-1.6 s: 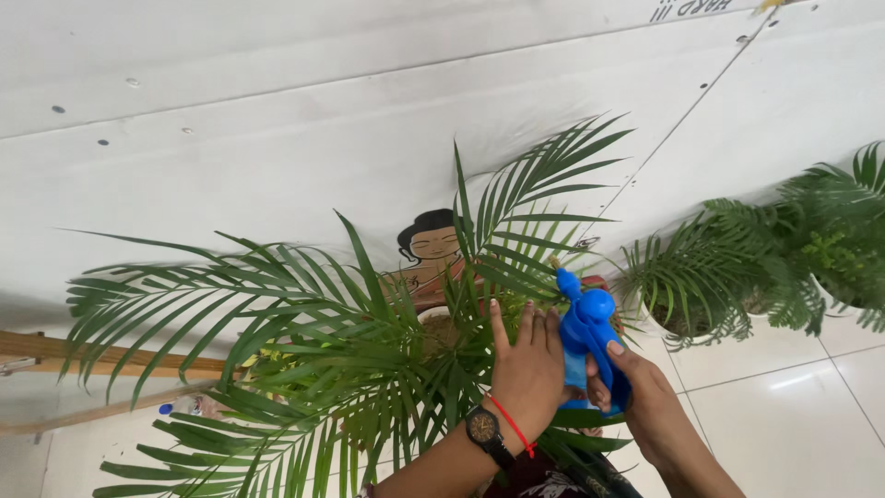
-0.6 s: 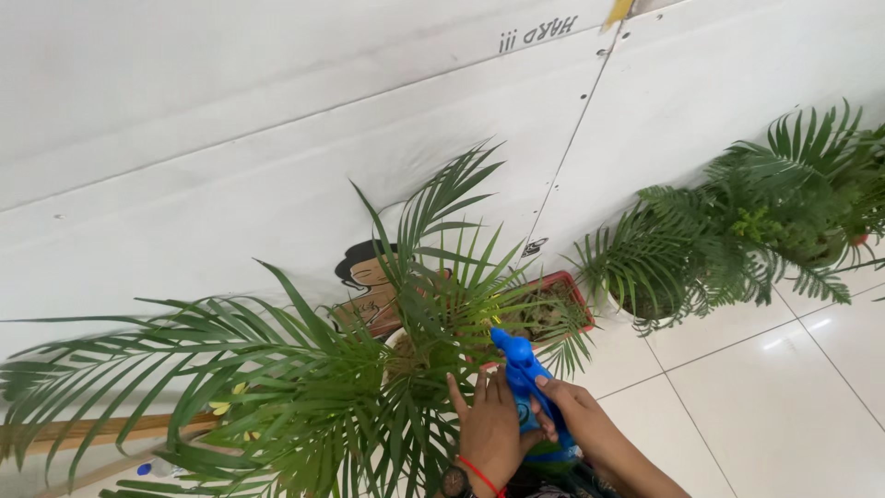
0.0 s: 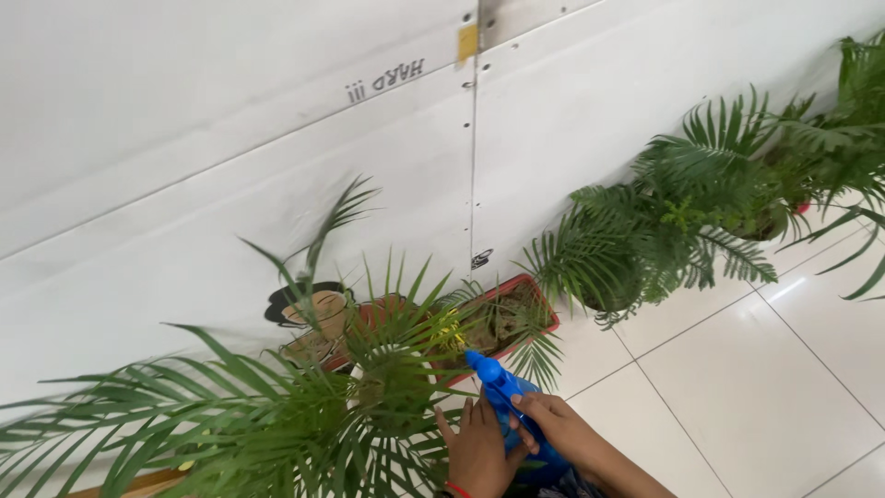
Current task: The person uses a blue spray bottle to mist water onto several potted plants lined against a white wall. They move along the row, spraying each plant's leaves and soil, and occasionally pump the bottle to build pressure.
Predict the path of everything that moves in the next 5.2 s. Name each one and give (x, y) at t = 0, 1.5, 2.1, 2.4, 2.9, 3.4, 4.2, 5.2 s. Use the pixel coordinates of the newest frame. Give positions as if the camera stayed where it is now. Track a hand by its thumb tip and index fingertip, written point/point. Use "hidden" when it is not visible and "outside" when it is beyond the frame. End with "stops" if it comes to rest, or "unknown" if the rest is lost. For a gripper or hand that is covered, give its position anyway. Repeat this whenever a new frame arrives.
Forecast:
blue pump spray bottle: (512, 409) (672, 332) (700, 301) (724, 270) (781, 244) outside outside outside
left hand: (530, 453)/(483, 391) (647, 365)/(622, 309) (704, 333)/(680, 277) (714, 306)/(699, 255) (763, 274)/(749, 226) outside outside outside
right hand: (514, 396)/(515, 426) (697, 317)/(681, 346) (721, 297)/(704, 320) (739, 259)/(725, 282) (812, 239)/(792, 262) outside outside outside

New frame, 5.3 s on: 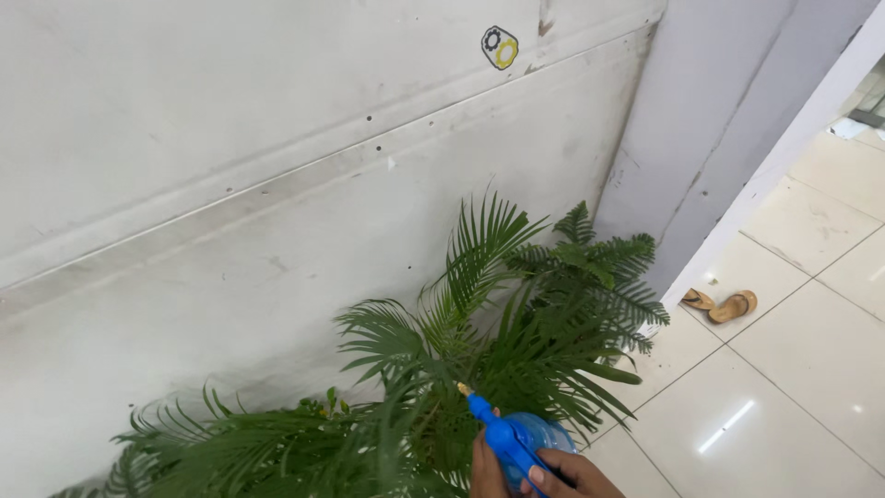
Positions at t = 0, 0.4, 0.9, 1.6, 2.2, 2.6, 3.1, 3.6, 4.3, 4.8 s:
blue pump spray bottle: (512, 447) (558, 461) (552, 476) (563, 478) (570, 481) (553, 483) (546, 493) (517, 493) (637, 399) (640, 358)
left hand: (523, 453)/(501, 422) (533, 435)/(525, 426) (564, 469)/(546, 443) (565, 491)/(538, 449) (551, 488)/(533, 454) (539, 474)/(531, 452) outside/(532, 462) outside/(500, 463) (647, 430)/(611, 369) (645, 393)/(605, 341)
right hand: (532, 467)/(529, 485) (572, 476)/(562, 437) outside/(557, 475) outside/(572, 458) outside/(644, 484) outside/(569, 480) outside/(552, 494) outside (647, 382)/(625, 398) (656, 339)/(643, 355)

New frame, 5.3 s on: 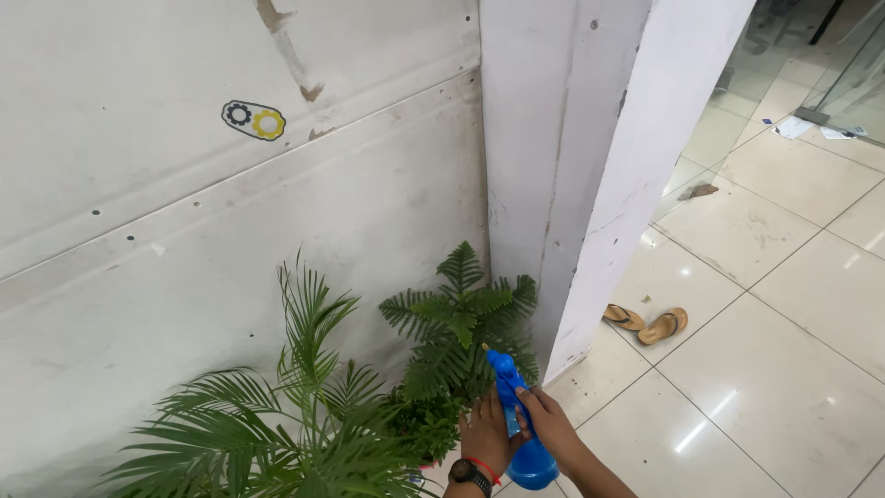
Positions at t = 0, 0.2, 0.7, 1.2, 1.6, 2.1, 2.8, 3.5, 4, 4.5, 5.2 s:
blue pump spray bottle: (519, 418) (516, 420) (516, 418) (513, 417) (519, 420) (496, 445) outside outside outside outside outside
left hand: (527, 438)/(491, 387) (525, 443)/(491, 390) (522, 440)/(492, 385) (519, 444)/(488, 389) (530, 448)/(488, 389) (515, 478)/(476, 409) outside outside outside outside outside
right hand: (520, 389)/(518, 408) (517, 390)/(515, 414) (521, 391)/(517, 412) (514, 397)/(512, 414) (522, 402)/(518, 415) (503, 436)/(501, 454) outside outside outside outside outside

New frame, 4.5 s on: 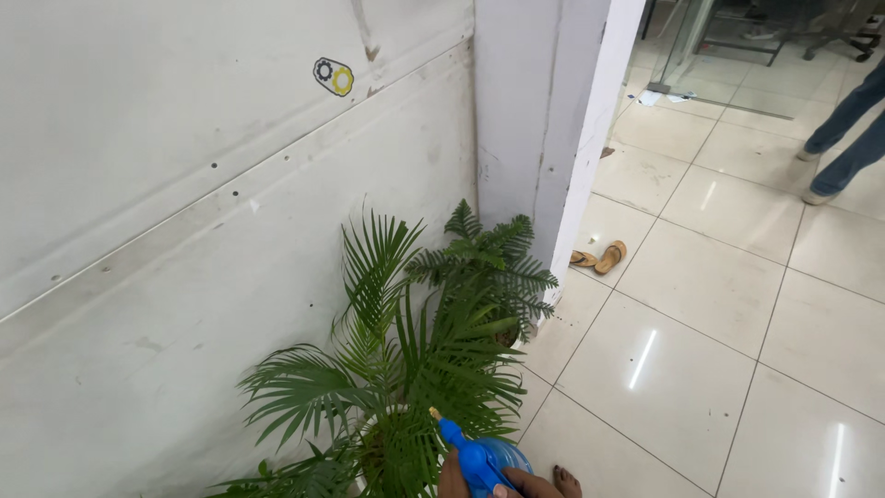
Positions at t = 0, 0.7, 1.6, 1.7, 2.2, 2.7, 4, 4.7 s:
blue pump spray bottle: (483, 463) (483, 465) (480, 444) (478, 447) (459, 484) outside outside outside
left hand: (499, 481)/(458, 425) (496, 476)/(453, 419) (497, 488)/(449, 422) (493, 490)/(447, 427) outside/(430, 462) outside outside outside
right hand: (500, 482)/(502, 468) (490, 476)/(493, 466) (491, 444)/(488, 469) (488, 451)/(486, 473) outside outside outside outside

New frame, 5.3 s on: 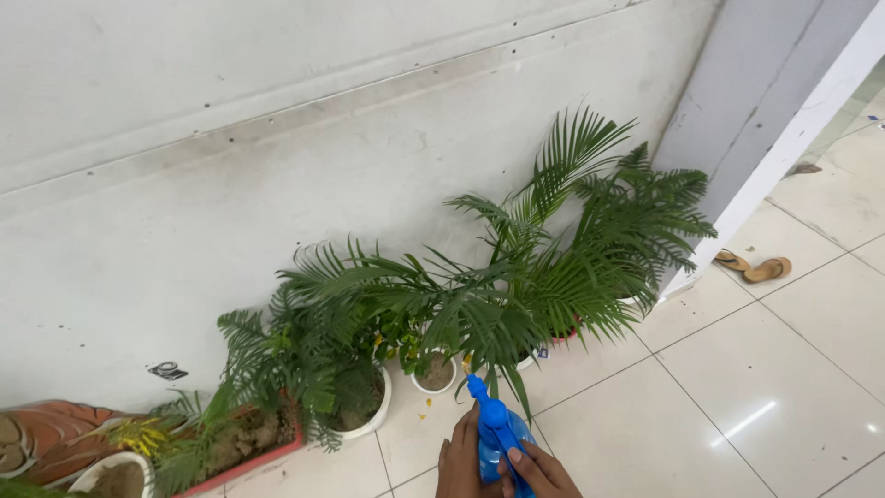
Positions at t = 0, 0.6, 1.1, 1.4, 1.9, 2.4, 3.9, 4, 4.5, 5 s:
blue pump spray bottle: (499, 439) (456, 453) (338, 472) outside outside outside (621, 308) (629, 294) (674, 269) (756, 240)
left hand: (509, 477)/(479, 402) (460, 482)/(436, 416) (341, 494)/(335, 431) outside/(306, 453) outside/(278, 454) outside/(305, 456) (624, 349)/(609, 286) (631, 335)/(616, 274) (676, 310)/(655, 256) (744, 280)/(727, 229)
right hand: (513, 451)/(501, 467) (469, 452)/(460, 463) (328, 483)/(328, 494) outside/(274, 457) outside/(208, 473) outside/(256, 485) (716, 294)/(731, 265) (700, 279)/(713, 252) (711, 256)/(717, 230) (798, 233)/(798, 207)

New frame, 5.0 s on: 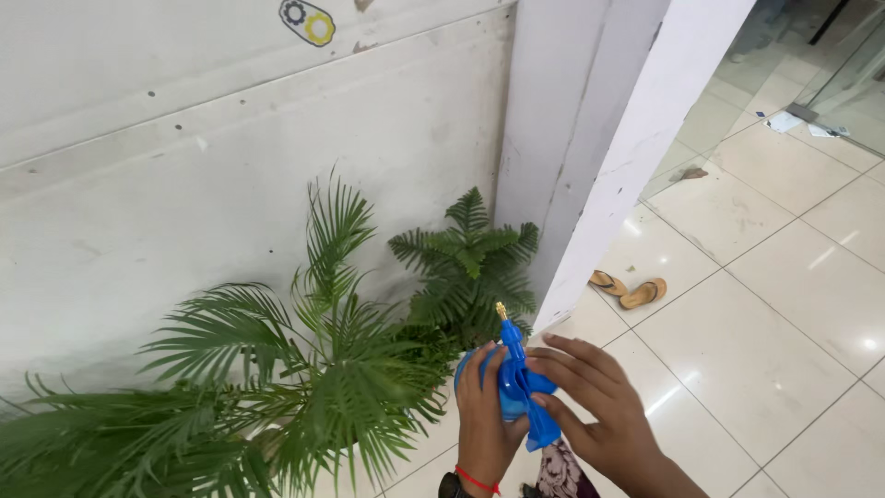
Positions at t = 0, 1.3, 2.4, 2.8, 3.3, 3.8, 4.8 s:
blue pump spray bottle: (514, 383) (558, 345) (547, 343) (551, 341) (549, 339) (543, 332) (526, 330)
left hand: (529, 412)/(501, 350) (557, 374)/(529, 318) (551, 367)/(517, 322) (551, 374)/(520, 320) (548, 369)/(517, 317) (543, 361)/(514, 310) (528, 362)/(502, 312)
right hand: (535, 398)/(531, 362) (625, 317)/(626, 282) (561, 333)/(558, 300) (596, 308)/(598, 278) (597, 322)/(601, 289) (592, 317)/(592, 284) (564, 299)/(562, 271)

